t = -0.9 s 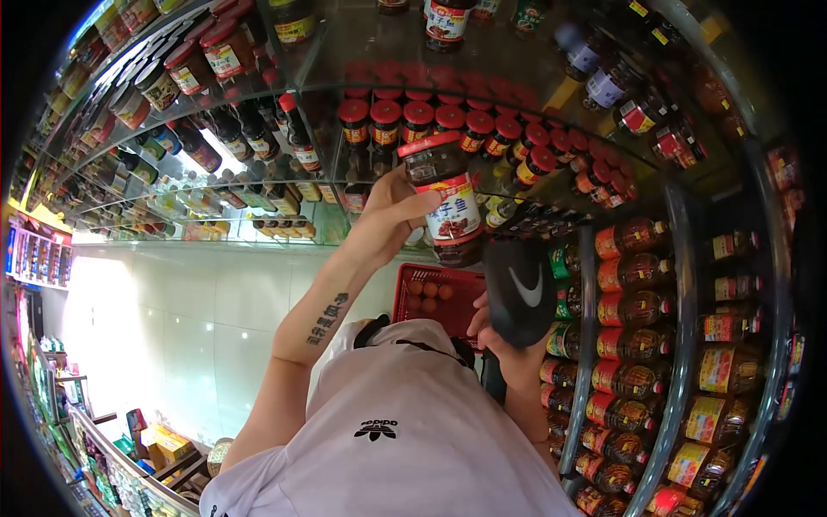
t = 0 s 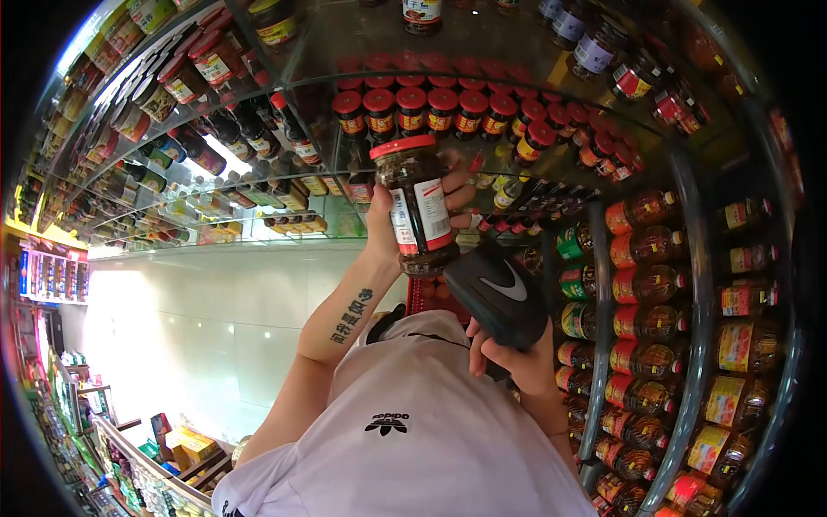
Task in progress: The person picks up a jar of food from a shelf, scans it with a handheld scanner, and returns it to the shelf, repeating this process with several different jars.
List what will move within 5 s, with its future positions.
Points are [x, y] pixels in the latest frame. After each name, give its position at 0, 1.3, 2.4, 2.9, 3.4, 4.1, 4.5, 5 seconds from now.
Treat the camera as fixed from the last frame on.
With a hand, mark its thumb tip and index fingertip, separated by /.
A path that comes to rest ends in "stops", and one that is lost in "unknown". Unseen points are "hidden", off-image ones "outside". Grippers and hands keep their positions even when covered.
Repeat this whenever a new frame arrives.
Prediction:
red-lidded glass jar with white and red label: [416, 207] [514, 253] [470, 78] [429, 28] [427, 23] [430, 29] [428, 30] [425, 19]
black handheld barcode scanner: [498, 295] [552, 272] [583, 267] [583, 264] [582, 260] [568, 264] [556, 265] [513, 290]
left hand: [361, 185]/[455, 158] [505, 313]/[510, 216] [485, 139]/[477, 82] [438, 52]/[429, 22] [433, 41]/[417, 12] [444, 43]/[421, 16] [442, 43]/[418, 18] [435, 52]/[408, 21]
right hand: [478, 346]/[478, 317] [499, 304]/[520, 249] [512, 279]/[554, 230] [518, 273]/[558, 233] [517, 271]/[557, 234] [515, 276]/[543, 248] [519, 276]/[535, 266] [502, 301]/[512, 296]

